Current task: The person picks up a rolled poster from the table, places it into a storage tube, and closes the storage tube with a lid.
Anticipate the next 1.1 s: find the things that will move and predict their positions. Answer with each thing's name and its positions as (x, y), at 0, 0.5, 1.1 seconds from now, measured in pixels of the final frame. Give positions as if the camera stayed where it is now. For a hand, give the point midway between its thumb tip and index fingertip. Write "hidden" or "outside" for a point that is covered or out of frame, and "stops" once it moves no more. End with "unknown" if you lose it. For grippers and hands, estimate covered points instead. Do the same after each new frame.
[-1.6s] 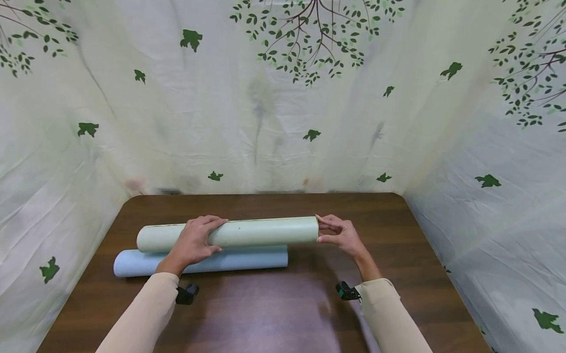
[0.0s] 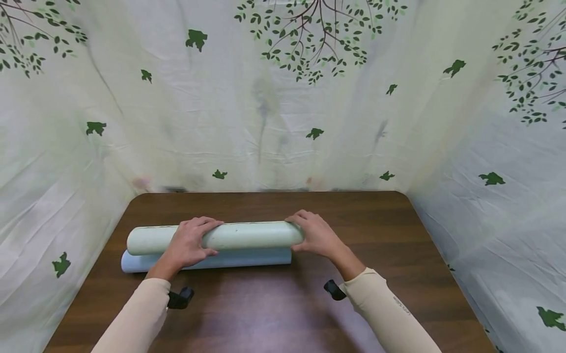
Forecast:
pale green storage tube: (216, 237) (202, 258) (193, 279)
left hand: (213, 238) (200, 257) (192, 278)
right hand: (280, 235) (269, 254) (260, 274)

